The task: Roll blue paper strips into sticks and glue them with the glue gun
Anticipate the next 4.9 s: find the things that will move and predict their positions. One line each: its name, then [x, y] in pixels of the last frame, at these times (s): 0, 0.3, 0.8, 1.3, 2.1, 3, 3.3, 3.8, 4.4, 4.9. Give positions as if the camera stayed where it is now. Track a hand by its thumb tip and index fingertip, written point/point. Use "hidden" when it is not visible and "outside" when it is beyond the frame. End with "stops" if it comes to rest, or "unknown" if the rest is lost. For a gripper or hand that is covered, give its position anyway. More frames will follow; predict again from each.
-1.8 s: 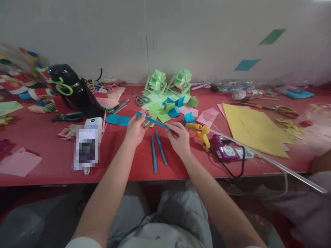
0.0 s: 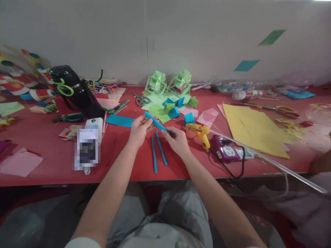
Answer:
tapered blue paper roll: [156, 122] [156, 123] [155, 123] [156, 122] [155, 123] [157, 119] [153, 109] stops
wide blue paper strip: [121, 121] [121, 121] [121, 121] [121, 121] [121, 121] [119, 121] [119, 120] [120, 125] [143, 137] [183, 146]
left hand: [155, 119]/[152, 116] [150, 115]/[150, 117] [146, 114]/[146, 117] [156, 119]/[152, 118] [155, 119]/[153, 118] [134, 126]/[133, 121] [129, 126]/[132, 127] [132, 130]/[131, 129] [147, 141]/[149, 143] [161, 146]/[159, 134]
right hand: [162, 131]/[161, 132] [162, 131]/[160, 133] [163, 131]/[161, 127] [164, 130]/[162, 127] [165, 128]/[164, 129] [166, 121]/[164, 124] [152, 110]/[155, 97] [169, 130]/[167, 124] [169, 136]/[160, 137] [190, 147]/[186, 141]

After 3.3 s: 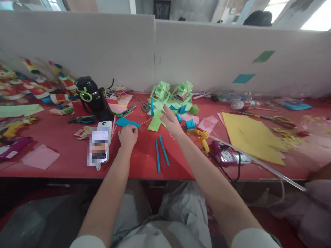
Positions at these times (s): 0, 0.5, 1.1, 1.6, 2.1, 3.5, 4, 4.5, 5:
wide blue paper strip: [128, 123] [129, 127] [150, 137] [184, 149] [188, 152] [188, 152] [180, 152] [163, 158] [162, 157]
thin blue paper stick: [158, 155] [158, 155] [158, 155] [158, 155] [157, 154] [130, 136] stops
thin blue paper stick: [164, 150] [164, 150] [164, 150] [164, 150] [164, 150] [151, 144] [134, 140] [135, 152] [135, 152]
left hand: [136, 129]/[138, 130] [138, 132]/[137, 131] [153, 142]/[154, 144] [165, 148]/[163, 137] [158, 153]/[155, 157] [153, 136]/[151, 142] [134, 141]/[135, 138] [153, 152]/[154, 147] [153, 152]/[152, 149]
right hand: [158, 116]/[161, 104] [172, 133]/[171, 128] [173, 138]/[164, 139] [191, 150]/[187, 144] [181, 157]/[176, 153] [152, 146]/[153, 147] [179, 158]/[176, 154] [167, 153]/[168, 148] [168, 153]/[171, 151]

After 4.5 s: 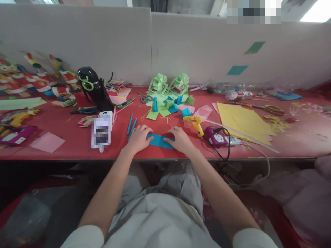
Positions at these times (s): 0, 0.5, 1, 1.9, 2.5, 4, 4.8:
wide blue paper strip: [160, 141] [159, 140] [161, 129] [158, 128] [158, 128] [161, 129] [160, 129]
left hand: [152, 137]/[152, 133] [152, 137]/[151, 135] [155, 127]/[156, 126] [154, 126]/[154, 123] [156, 125]/[155, 123] [159, 124]/[160, 123] [158, 125]/[158, 123]
right hand: [165, 137]/[165, 134] [165, 138]/[168, 137] [169, 126]/[168, 125] [168, 126]/[165, 122] [167, 126]/[164, 123] stops

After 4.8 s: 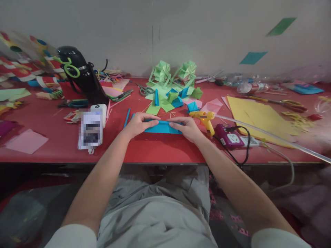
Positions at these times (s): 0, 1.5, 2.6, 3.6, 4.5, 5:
wide blue paper strip: [163, 127] [162, 131] [163, 132] [163, 134] stops
left hand: [160, 122]/[160, 120] [161, 127]/[161, 124] [159, 127]/[161, 124] [152, 131]/[157, 132] [152, 136]/[155, 136] [153, 135]/[155, 134]
right hand: [169, 124]/[167, 121] [167, 129]/[165, 125] [168, 129]/[165, 125] [173, 130]/[168, 131] [172, 135]/[170, 136] [172, 135]/[170, 135]

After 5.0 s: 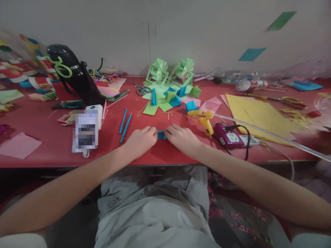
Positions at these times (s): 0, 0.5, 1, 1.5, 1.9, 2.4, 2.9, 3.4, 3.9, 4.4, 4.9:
left hand: [150, 136]/[153, 135] [151, 136]/[154, 136] [151, 135]/[154, 136] [150, 137]/[153, 137] [149, 139]/[154, 136] [163, 150]/[158, 134] [149, 137]/[154, 139] [151, 134]/[157, 134] [152, 140]/[156, 137] [148, 138]/[156, 137] [148, 136]/[158, 136]
right hand: [170, 135]/[168, 135] [171, 134]/[169, 135] [169, 133]/[168, 135] [170, 134]/[168, 136] [172, 137]/[168, 135] [174, 141]/[166, 134] [172, 135]/[169, 136] stops

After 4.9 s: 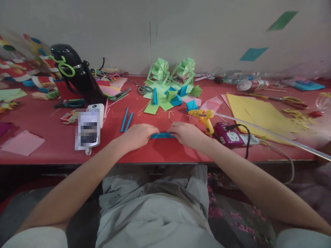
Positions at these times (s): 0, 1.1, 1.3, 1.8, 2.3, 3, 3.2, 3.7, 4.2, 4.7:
yellow glue gun: [204, 116] [204, 116] [204, 116] [204, 116] [204, 116] [204, 116] [204, 116] [204, 115] [188, 122] [182, 121]
left hand: [149, 134]/[159, 135] [152, 137]/[159, 141] [154, 142]/[160, 144] [161, 150]/[161, 144] [161, 152]/[165, 130] [159, 153]/[165, 130] [159, 153]/[166, 130] [159, 153]/[165, 130] [159, 153]/[165, 126] [159, 153]/[165, 126]
right hand: [174, 133]/[168, 134] [175, 129]/[168, 133] [172, 129]/[167, 132] [168, 130]/[163, 130] [165, 132]/[163, 127] [165, 133]/[163, 127] [184, 128]/[184, 132] [201, 122]/[205, 122] [186, 131]/[191, 134] [180, 128]/[186, 130]

